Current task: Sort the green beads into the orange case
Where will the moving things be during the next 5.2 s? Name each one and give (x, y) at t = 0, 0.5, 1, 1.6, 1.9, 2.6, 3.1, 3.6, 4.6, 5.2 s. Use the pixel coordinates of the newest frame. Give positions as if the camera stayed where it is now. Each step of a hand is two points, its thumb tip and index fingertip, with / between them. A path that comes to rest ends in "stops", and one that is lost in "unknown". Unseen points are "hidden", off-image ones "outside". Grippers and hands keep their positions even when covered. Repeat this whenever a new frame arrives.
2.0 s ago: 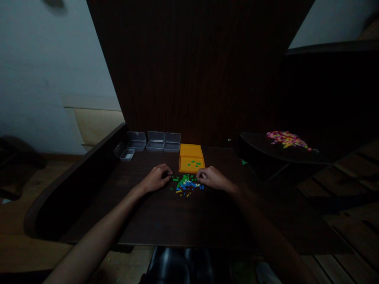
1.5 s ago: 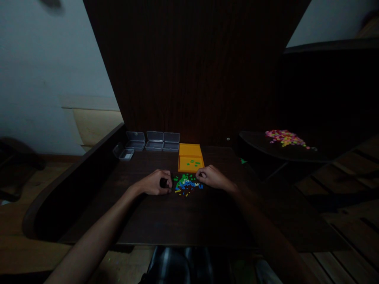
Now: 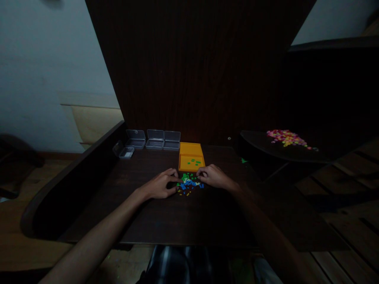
green bead: hidden hidden hidden hidden hidden hidden hidden hidden (192, 179) (201, 164)
left hand: (178, 189)/(184, 184) (178, 188)/(183, 184) (179, 189)/(184, 187) (182, 187)/(187, 175) (184, 188)/(186, 181) (181, 183)/(186, 173) (177, 183)/(183, 183) (178, 183)/(182, 182) (176, 181)/(184, 176) (177, 179)/(180, 178)
right hand: (200, 178)/(197, 178) (194, 183)/(185, 183) (195, 183)/(187, 184) (195, 178)/(186, 177) (195, 178)/(188, 176) (194, 177)/(186, 173) (192, 177)/(186, 175) (193, 179)/(189, 178) (193, 181)/(191, 181) (202, 165)/(201, 167)

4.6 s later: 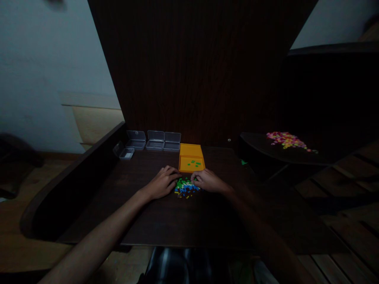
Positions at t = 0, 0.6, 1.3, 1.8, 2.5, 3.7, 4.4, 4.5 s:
green bead: (192, 181) (201, 165) (197, 167) (198, 167) hidden hidden hidden hidden
left hand: (176, 182)/(184, 177) (177, 180)/(180, 179) (174, 177)/(178, 177) (173, 179)/(179, 179) (172, 180)/(179, 180) (177, 178)/(178, 180) (176, 172)/(176, 169) (176, 173)/(176, 169)
right hand: (193, 182)/(191, 182) (202, 166)/(201, 168) (199, 170)/(196, 170) (193, 177)/(188, 176) (190, 179)/(184, 179) (191, 179)/(188, 179) (190, 180)/(185, 179) (190, 180)/(185, 180)

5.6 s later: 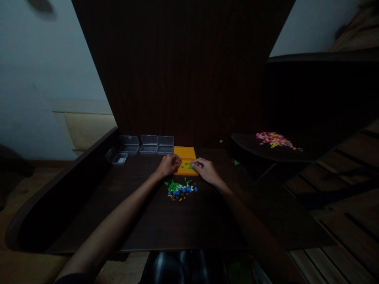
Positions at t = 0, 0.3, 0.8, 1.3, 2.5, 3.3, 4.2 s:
left hand: (178, 165)/(180, 163) (176, 166)/(181, 162) (186, 169)/(187, 165) (186, 170)/(187, 169) (165, 169)/(167, 170) (163, 175)/(166, 175) (165, 183)/(167, 182)
right hand: (192, 165)/(190, 166) (192, 165)/(190, 165) (191, 164)/(190, 165) (188, 168)/(187, 169) (189, 169)/(187, 167) (190, 166)/(187, 165) (192, 180)/(189, 181)

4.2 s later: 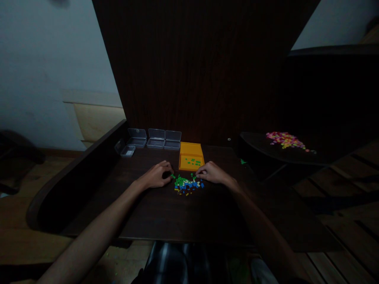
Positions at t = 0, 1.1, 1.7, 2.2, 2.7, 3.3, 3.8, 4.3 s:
right hand: (198, 176)/(195, 177) (194, 177)/(190, 178) (194, 173)/(192, 174) (201, 160)/(199, 160) (201, 160)/(198, 160) (200, 164)/(196, 164) (200, 177)/(197, 177) (199, 170)/(198, 171)

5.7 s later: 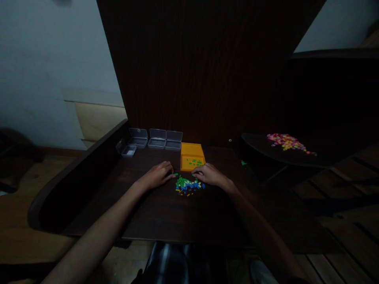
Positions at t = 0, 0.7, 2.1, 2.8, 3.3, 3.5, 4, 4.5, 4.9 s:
green bead: (176, 175) (176, 175) (176, 173) (176, 173) (178, 172) (182, 169) (187, 161) hidden hidden
green bead: (193, 174) (191, 163) hidden hidden hidden hidden hidden hidden hidden
left hand: (175, 175)/(172, 175) (174, 174)/(174, 176) (173, 172)/(172, 175) (173, 172)/(172, 175) (175, 172)/(175, 173) (179, 169)/(179, 170) (186, 160)/(185, 161) (188, 158)/(186, 159) (188, 156)/(185, 157)
right hand: (195, 176)/(191, 175) (193, 164)/(192, 164) (197, 180)/(193, 179) (199, 164)/(198, 165) (199, 163)/(197, 162) (203, 160)/(200, 158) stops

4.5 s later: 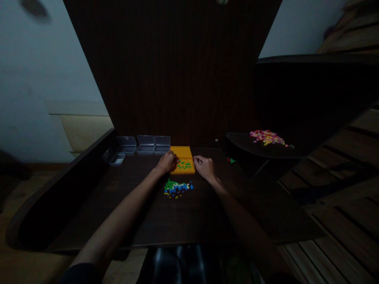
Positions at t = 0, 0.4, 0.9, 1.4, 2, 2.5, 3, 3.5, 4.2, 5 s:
left hand: (178, 161)/(177, 162) (177, 159)/(176, 161) (169, 158)/(172, 160) (171, 162)/(172, 163) (171, 162)/(173, 163) (171, 161)/(174, 163) (168, 175)/(172, 177) (166, 179)/(171, 179) stops
right hand: (196, 160)/(193, 159) (195, 161)/(192, 160) (195, 162)/(192, 160) (195, 162)/(192, 160) (195, 162)/(191, 161) (192, 164)/(188, 164) (188, 183)/(183, 185) (189, 183)/(184, 184) (188, 180)/(185, 182) (186, 164)/(186, 165)

